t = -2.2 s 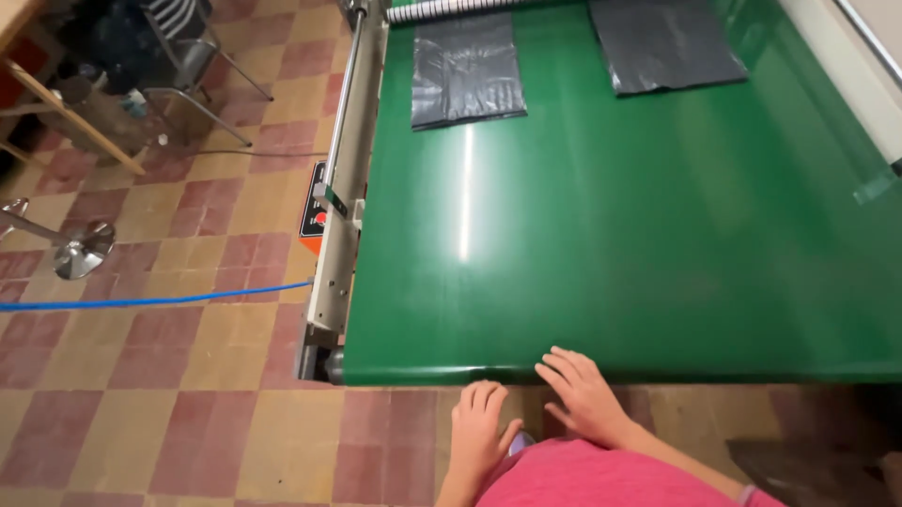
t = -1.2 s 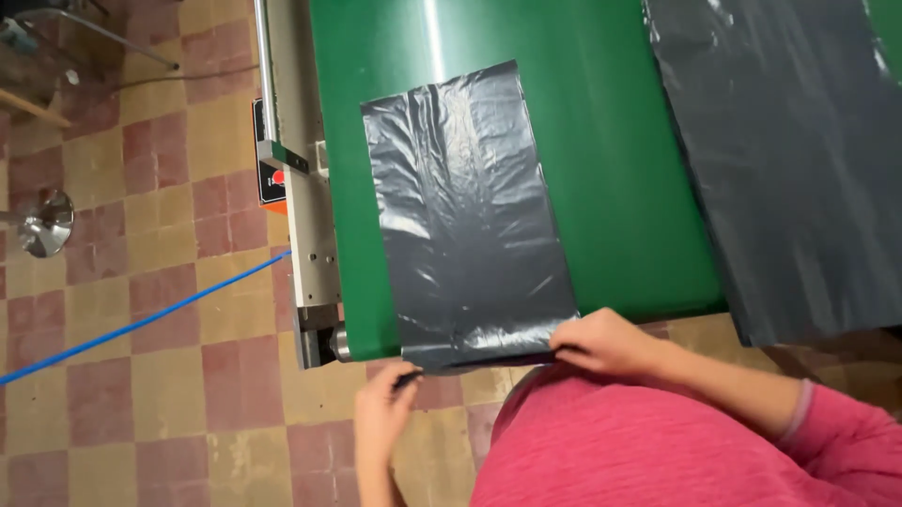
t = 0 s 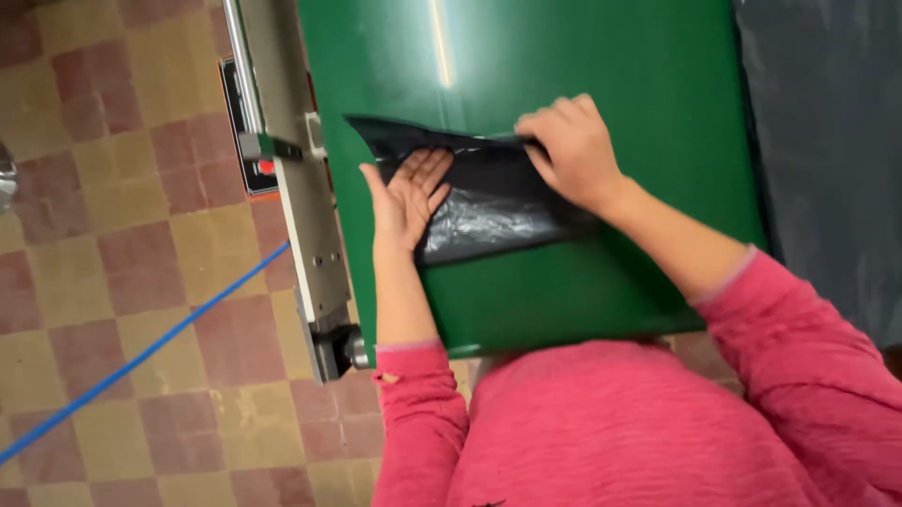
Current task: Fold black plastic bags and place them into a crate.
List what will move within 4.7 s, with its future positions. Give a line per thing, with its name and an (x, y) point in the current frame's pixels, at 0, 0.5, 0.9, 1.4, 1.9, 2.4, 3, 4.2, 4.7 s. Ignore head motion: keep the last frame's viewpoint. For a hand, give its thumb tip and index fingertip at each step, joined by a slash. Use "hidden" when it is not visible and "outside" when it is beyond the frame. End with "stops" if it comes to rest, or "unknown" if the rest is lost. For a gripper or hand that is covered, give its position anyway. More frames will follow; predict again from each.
black plastic bag: (486, 194) (496, 181) (491, 180) (503, 190) (524, 222) (522, 194) stops
black plastic bag: (832, 148) (832, 148) (832, 148) (832, 148) (832, 148) (892, 108) (779, 37) (864, 81) (891, 133)
left hand: (375, 162)/(431, 151) (425, 235)/(392, 204) (447, 263)/(443, 261) (455, 191)/(444, 194) (627, 254)/(621, 224) (829, 286)/(864, 268) outside (716, 138)/(680, 97) (831, 179)/(812, 178)
right hand: (530, 148)/(524, 136) (565, 206)/(560, 205) (513, 267)/(488, 238) (532, 221)/(519, 204) (676, 329)/(664, 327) outside outside outside (820, 222)/(801, 201)

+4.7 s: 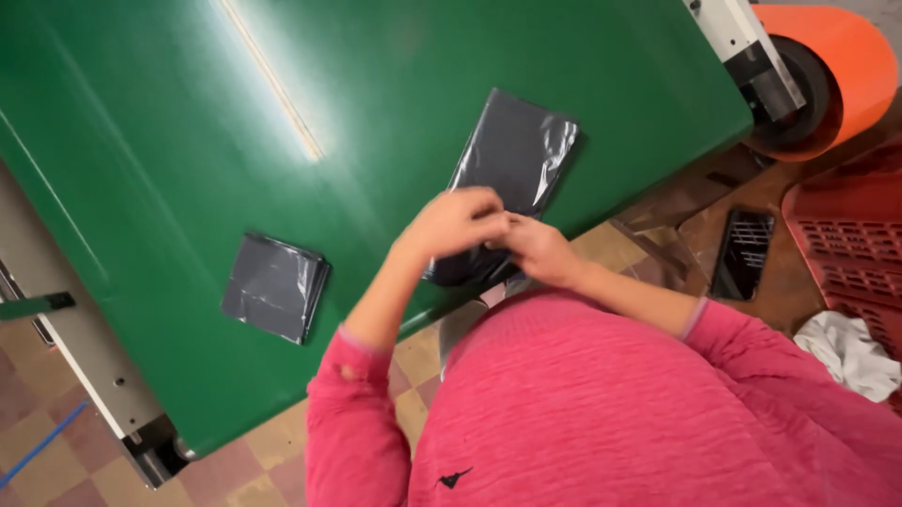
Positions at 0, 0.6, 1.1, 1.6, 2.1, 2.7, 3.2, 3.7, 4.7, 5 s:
black plastic bag: (505, 176) (554, 162) (361, 209) (359, 225) (388, 258) outside outside hidden hidden hidden
black plastic bag: hidden hidden hidden hidden outside outside outside outside (198, 327) (186, 325)
left hand: (494, 216)/(490, 216) (509, 140)/(496, 136) (320, 189)/(303, 177) (338, 201)/(310, 175) (373, 260)/(365, 245) (555, 331)/(559, 320) (553, 353)/(556, 346) (457, 394)/(453, 388) (264, 419)/(256, 404) (167, 422)/(158, 414)
right hand: (513, 250)/(493, 236) (577, 169)/(573, 164) (388, 218)/(395, 193) (369, 232)/(385, 199) (394, 258)/(391, 218) outside outside (542, 268)/(545, 251) (378, 374)/(348, 365) (363, 349)/(349, 336)

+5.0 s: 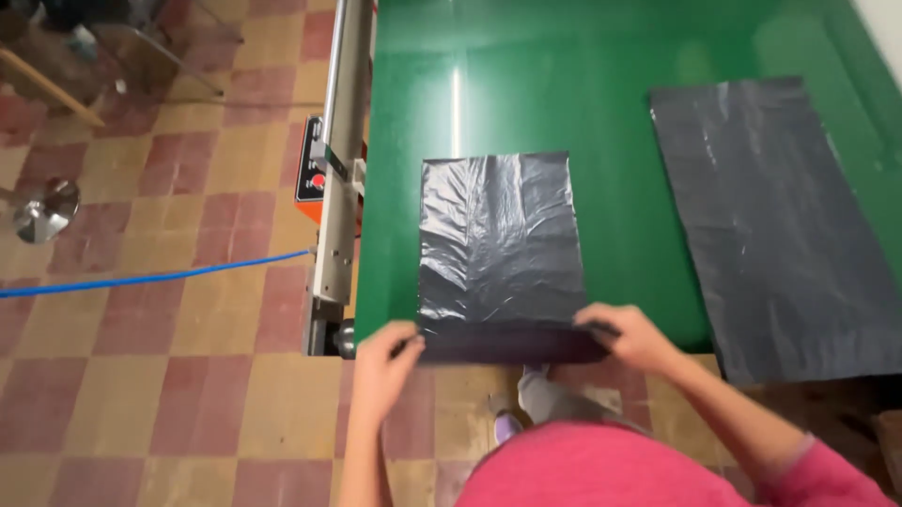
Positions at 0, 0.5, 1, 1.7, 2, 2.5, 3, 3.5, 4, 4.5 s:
black plastic bag: (500, 258) (495, 276) (497, 260) (495, 244) (498, 256) (503, 278) (483, 313) (439, 316) stops
black plastic bag: (775, 230) (775, 230) (775, 230) (775, 230) (775, 230) (775, 230) (775, 230) (712, 208) (659, 181) (666, 173)
left hand: (420, 343)/(415, 334) (413, 220)/(399, 213) (470, 244)/(464, 236) (456, 296)/(447, 268) (465, 319)/(461, 315) (486, 255)/(471, 267) (612, 339)/(614, 295) (685, 318)/(698, 303) (582, 142)/(575, 143) (609, 164)/(608, 170)
right hand: (589, 341)/(580, 325) (537, 199)/(537, 180) (534, 195)/(531, 182) (571, 258)/(570, 250) (517, 297)/(500, 278) (542, 283)/(534, 279) (657, 386)/(644, 387) (829, 319)/(857, 296) (714, 126)/(724, 105) (683, 124)/(685, 112)

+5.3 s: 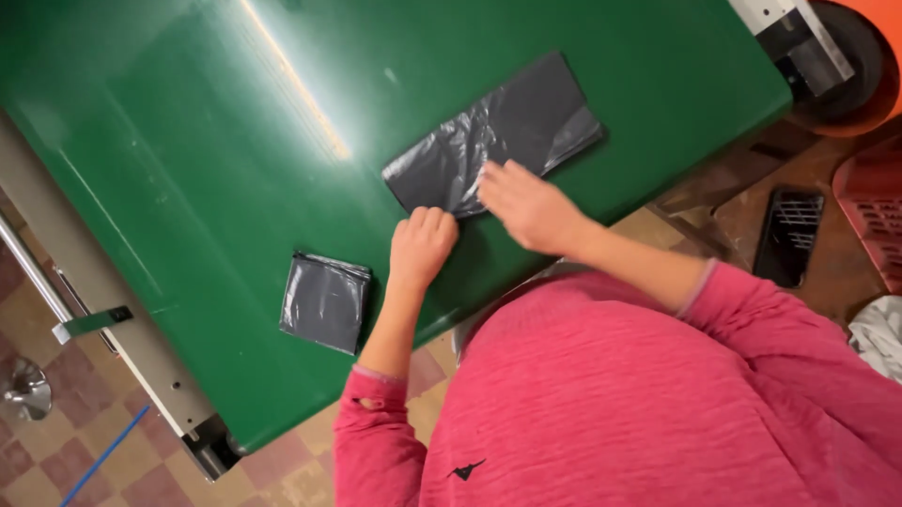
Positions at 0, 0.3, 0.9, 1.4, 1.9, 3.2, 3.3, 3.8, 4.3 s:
black plastic bag: (493, 141) (499, 172) (520, 175) (335, 319) (343, 314) outside outside outside hidden
left hand: (455, 236)/(445, 228) (469, 165)/(480, 186) (485, 164)/(464, 165) (316, 293)/(289, 289) (335, 287)/(302, 272) (500, 331)/(497, 325) (501, 331)/(497, 326) (478, 357)/(475, 351) (375, 405)/(350, 385)
right hand: (509, 214)/(489, 191) (526, 228)/(515, 217) (554, 182)/(558, 176) (376, 304)/(379, 273) (368, 294)/(372, 269) outside outside (858, 311)/outside (447, 384)/(444, 359)

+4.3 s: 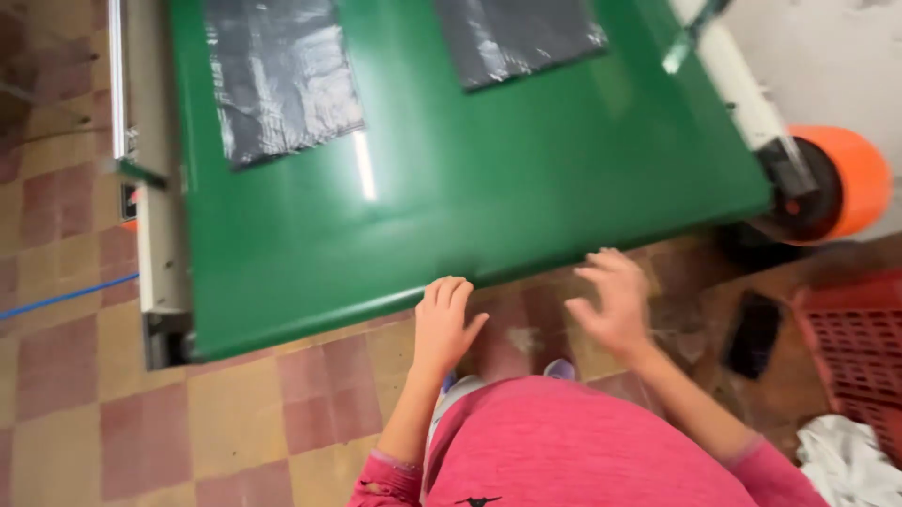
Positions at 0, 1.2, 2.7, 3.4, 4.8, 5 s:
black plastic bag: (282, 73) (242, 185) (294, 180) (324, 242) (353, 243) (353, 243)
black plastic bag: (519, 34) (519, 34) (519, 34) (519, 34) (510, 125) (508, 101)
left hand: (483, 318)/(470, 287) (185, 167)/(176, 170) (285, 263)/(279, 259) (340, 259)/(319, 242) (428, 126)/(410, 123) (476, 140)/(467, 133)
right hand: (577, 302)/(589, 272) (318, 136)/(325, 129) (330, 242)/(304, 218) (433, 294)/(420, 301) (522, 93)/(522, 68) (519, 84)/(517, 69)

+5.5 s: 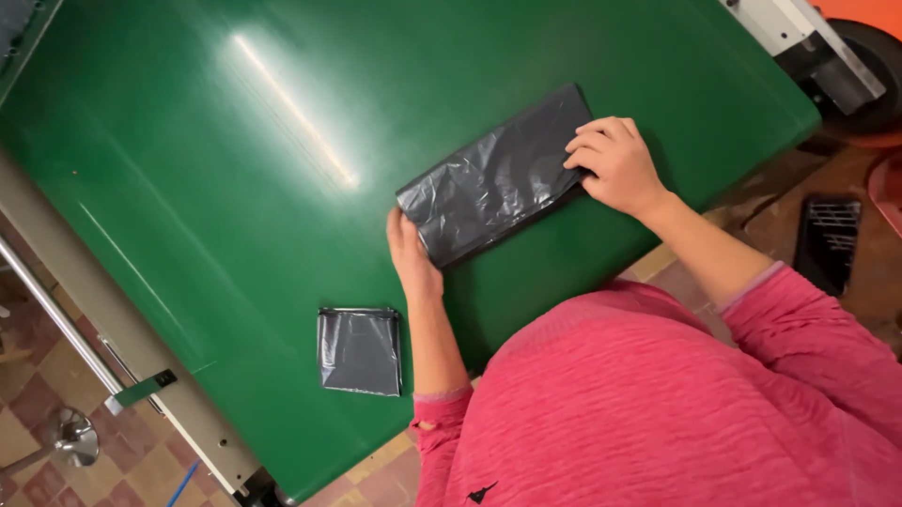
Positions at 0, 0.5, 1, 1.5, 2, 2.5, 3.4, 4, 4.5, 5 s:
black plastic bag: (496, 176) (534, 207) (557, 224) (524, 321) (328, 375) (381, 387) outside hidden hidden hidden
left hand: (405, 224)/(401, 204) (521, 286)/(512, 274) (520, 196)/(498, 201) (512, 297)/(502, 288) (319, 315)/(299, 321) (370, 335)/(350, 317) (642, 368)/(636, 345) (624, 384)/(616, 363) (501, 484)/(483, 469) outside
right hand: (588, 171)/(576, 164) (535, 279)/(510, 259) (591, 222)/(572, 207) (580, 250)/(586, 219) (387, 319)/(385, 286) (394, 351)/(383, 294) outside outside (506, 452)/(493, 431) (491, 478)/(468, 458)

